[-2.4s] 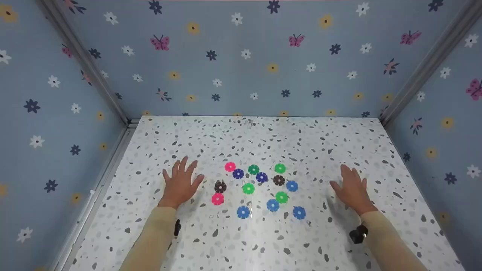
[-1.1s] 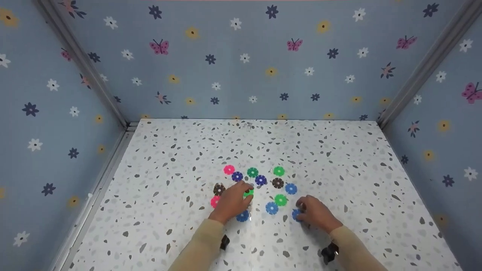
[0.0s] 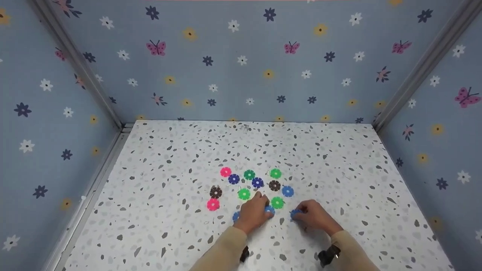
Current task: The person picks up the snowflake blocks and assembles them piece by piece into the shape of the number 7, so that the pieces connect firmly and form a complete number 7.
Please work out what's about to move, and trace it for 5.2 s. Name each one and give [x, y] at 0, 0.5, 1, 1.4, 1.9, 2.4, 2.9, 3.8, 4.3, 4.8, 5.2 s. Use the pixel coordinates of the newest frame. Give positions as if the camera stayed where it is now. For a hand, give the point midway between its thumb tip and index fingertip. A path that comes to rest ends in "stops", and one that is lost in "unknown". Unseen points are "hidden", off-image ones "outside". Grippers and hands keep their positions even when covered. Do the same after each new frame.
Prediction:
light blue snowflake block: [295, 215] [295, 206] [294, 201] [291, 201] [289, 201] [289, 202] [289, 201] [286, 201] [286, 193] [288, 190] [293, 188]
light blue snowflake block: [270, 211] [270, 211] [277, 202] [279, 202] [281, 202] [281, 202] [281, 202] [280, 202] [279, 195] [280, 195] [287, 193]
left hand: [266, 205] [266, 206] [271, 200] [272, 200] [273, 199] [274, 200] [273, 200] [273, 199] [271, 192] [269, 194] [243, 197]
right hand: [288, 212] [288, 200] [288, 195] [285, 193] [285, 196] [285, 197] [286, 197] [283, 196] [273, 194] [274, 194] [280, 193]

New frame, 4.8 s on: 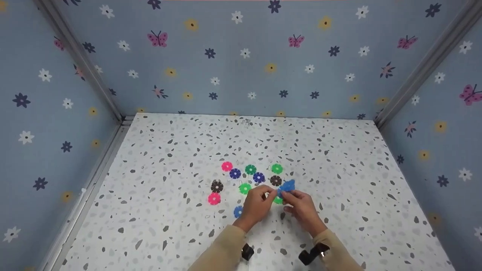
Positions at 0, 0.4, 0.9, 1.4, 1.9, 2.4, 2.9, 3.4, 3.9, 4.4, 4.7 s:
light blue snowflake block: [239, 212] [239, 212] [241, 213] [240, 215] [243, 209] [260, 197] [269, 194] [273, 194] [273, 195] stops
left hand: [270, 189] [244, 192] [237, 208] [236, 212] [241, 206] [255, 195] [263, 190] [266, 191] stops

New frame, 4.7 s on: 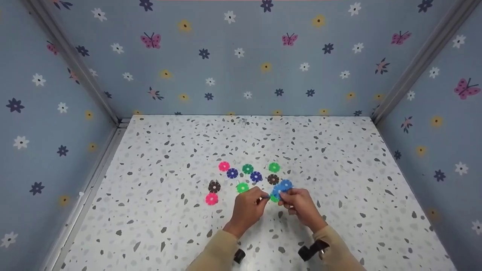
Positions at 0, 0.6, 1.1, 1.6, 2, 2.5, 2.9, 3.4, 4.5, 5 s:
light blue snowflake block: [285, 186] [286, 186] [289, 184] [285, 181] [287, 180] [289, 180] [291, 179] stops
light blue snowflake block: [278, 190] [278, 192] [281, 186] [277, 184] [280, 185] [281, 185] [283, 184] stops
light blue snowflake block: [269, 196] [270, 197] [274, 191] [269, 187] [272, 189] [274, 190] [276, 188] stops
bright green snowflake block: [242, 187] [242, 187] [242, 187] [242, 187] [242, 187] [242, 187] [242, 187] [242, 188] [247, 189] [257, 187]
left hand: [263, 193] [265, 195] [268, 191] [259, 182] [263, 187] [252, 185] [236, 183] [239, 184] [243, 183] [252, 185]

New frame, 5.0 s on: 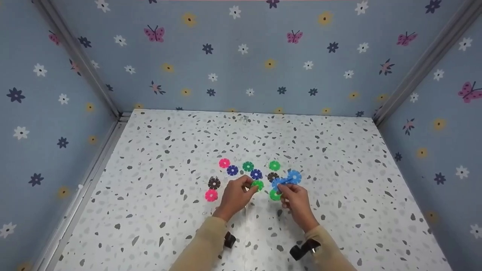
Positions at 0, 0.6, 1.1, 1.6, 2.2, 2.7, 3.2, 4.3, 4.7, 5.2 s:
light blue snowflake block: [294, 177] [293, 178] [292, 178] [294, 181] [293, 182] [296, 182] [293, 179] [296, 176] [298, 175] [309, 186]
light blue snowflake block: [285, 181] [285, 181] [284, 182] [285, 184] [284, 185] [288, 183] [286, 184] [289, 181] [290, 182] [299, 187]
light blue snowflake block: [277, 184] [276, 184] [275, 185] [276, 187] [275, 188] [280, 187] [278, 189] [283, 186] [283, 186] [291, 188]
bright green snowflake block: [258, 185] [266, 188] [267, 189] [268, 193] [268, 194] [270, 194] [271, 197] [272, 193] [273, 191] [281, 189]
left hand: [252, 182] [260, 186] [262, 186] [262, 189] [263, 191] [265, 192] [265, 196] [265, 191] [265, 188] [264, 185]

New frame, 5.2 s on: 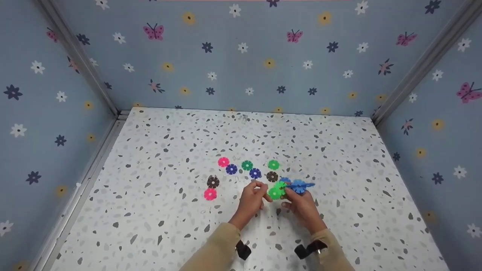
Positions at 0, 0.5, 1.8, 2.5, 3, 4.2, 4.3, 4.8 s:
light blue snowflake block: [308, 185] [310, 181] [310, 173] [308, 174] [306, 173] [301, 171] [301, 170] [301, 165]
light blue snowflake block: [298, 186] [301, 184] [302, 177] [300, 178] [299, 177] [294, 175] [294, 175] [294, 171]
light blue snowflake block: [290, 187] [292, 185] [293, 180] [292, 181] [290, 180] [286, 178] stops

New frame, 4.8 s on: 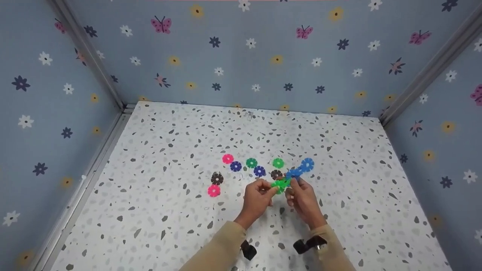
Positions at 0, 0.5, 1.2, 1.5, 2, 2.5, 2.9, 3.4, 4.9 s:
light blue snowflake block: [307, 164] [309, 166] [322, 167] [325, 165] [319, 165] [318, 166] stops
light blue snowflake block: [300, 170] [302, 171] [314, 172] [316, 171] [311, 171] stops
light blue snowflake block: [292, 175] [294, 176] [306, 176] [309, 175] [304, 177] [304, 176] [300, 176] stops
bright green snowflake block: [285, 181] [287, 182] [297, 183] [300, 181] [297, 183] [295, 182] [292, 182] stops
bright green snowflake block: [278, 186] [280, 186] [289, 187] [292, 186] [289, 188] [288, 187] [284, 187] stops
pink snowflake block: [214, 190] [214, 190] [214, 190] [214, 190] [215, 190] [214, 195] [218, 196] [248, 190] [269, 194]
left hand: [270, 185] [270, 186] [235, 187] [212, 182] [212, 183] [210, 190] [215, 191] [241, 186] [262, 186]
right hand: [282, 176] [271, 185] [283, 184] [286, 183] [284, 187] [282, 184] [278, 184] [275, 181] [274, 185]

